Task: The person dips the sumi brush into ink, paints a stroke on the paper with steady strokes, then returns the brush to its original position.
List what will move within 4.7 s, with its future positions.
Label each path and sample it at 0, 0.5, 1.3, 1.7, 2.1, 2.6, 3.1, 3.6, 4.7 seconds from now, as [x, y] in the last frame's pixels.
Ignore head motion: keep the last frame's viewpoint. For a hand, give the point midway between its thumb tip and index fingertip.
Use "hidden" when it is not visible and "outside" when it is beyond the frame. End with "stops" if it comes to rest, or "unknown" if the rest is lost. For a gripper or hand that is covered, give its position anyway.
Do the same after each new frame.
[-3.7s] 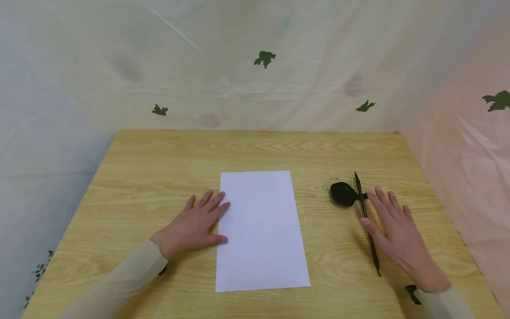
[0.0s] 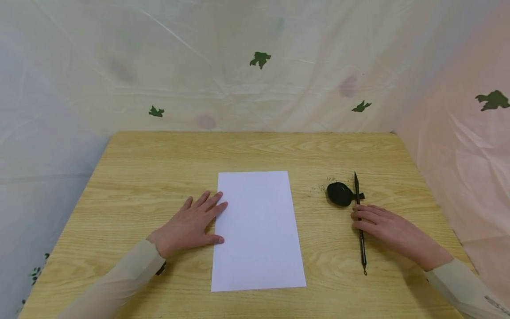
black sumi brush: [360, 222] [360, 223] [362, 213] [361, 209] [363, 204] [375, 196] [387, 185] [390, 176] [390, 171]
right hand: [362, 225] [362, 226] [365, 217] [363, 208] [363, 203] [372, 190] [378, 181] [382, 174] [384, 170]

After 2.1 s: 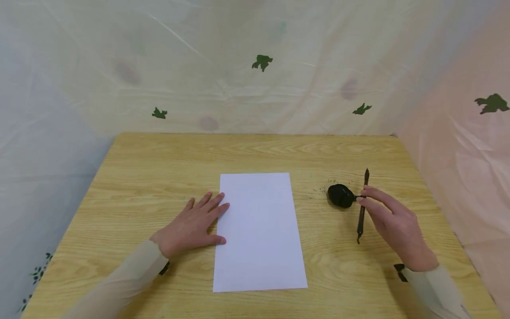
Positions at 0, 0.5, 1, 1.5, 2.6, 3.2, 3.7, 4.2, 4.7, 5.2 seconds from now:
black sumi brush: [363, 205] [376, 196] [387, 186] [390, 177] [390, 173] [388, 172] [386, 172] [386, 172] [386, 172] [390, 173]
right hand: [364, 204] [372, 191] [378, 182] [382, 175] [384, 172] [382, 172] [381, 172] [381, 172] [382, 172] [386, 172]

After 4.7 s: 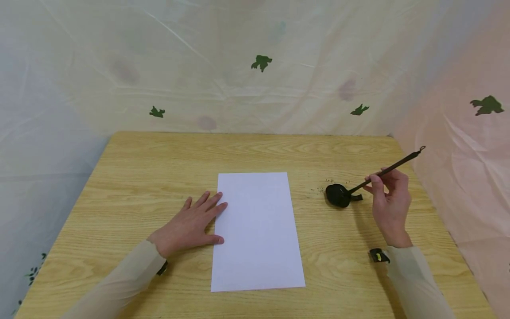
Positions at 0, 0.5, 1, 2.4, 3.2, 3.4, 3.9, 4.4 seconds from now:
black sumi brush: [383, 172] [387, 173] [393, 173] [399, 173] stops
right hand: [379, 172] [383, 173] [389, 171] [394, 171] stops

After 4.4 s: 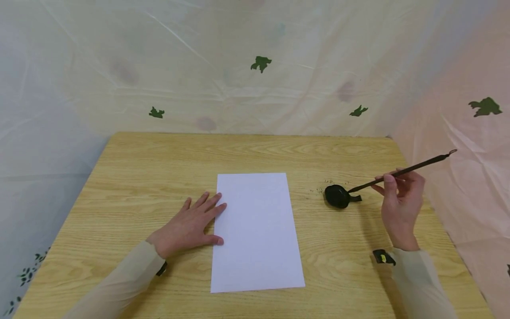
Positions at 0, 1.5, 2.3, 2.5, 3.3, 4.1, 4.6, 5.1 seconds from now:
black sumi brush: [399, 173] [390, 171] [393, 173] [393, 173] [398, 174] [396, 176] [387, 179] [373, 181]
right hand: [392, 171] [384, 170] [387, 172] [387, 172] [392, 172] [386, 174] [374, 178] [361, 182]

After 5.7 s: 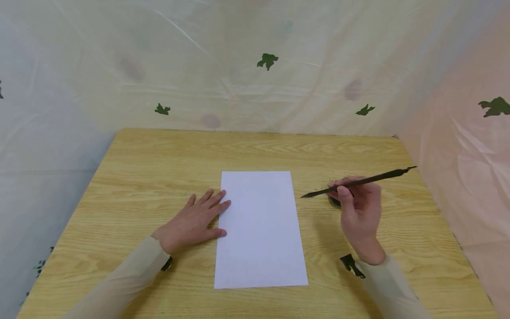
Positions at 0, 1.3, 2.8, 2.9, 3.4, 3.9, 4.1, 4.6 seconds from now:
black sumi brush: [357, 183] [304, 182] [257, 193] [255, 193] [247, 192] [244, 192] stops
right hand: [345, 184] [295, 186] [251, 196] [249, 196] [240, 197] stops

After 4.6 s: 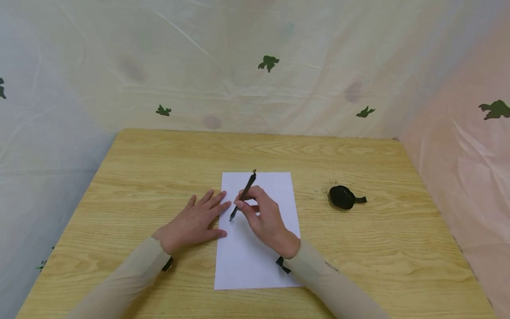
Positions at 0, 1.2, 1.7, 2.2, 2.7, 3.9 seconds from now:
black sumi brush: [243, 196] hidden [245, 198] [248, 198] [250, 198] [255, 198]

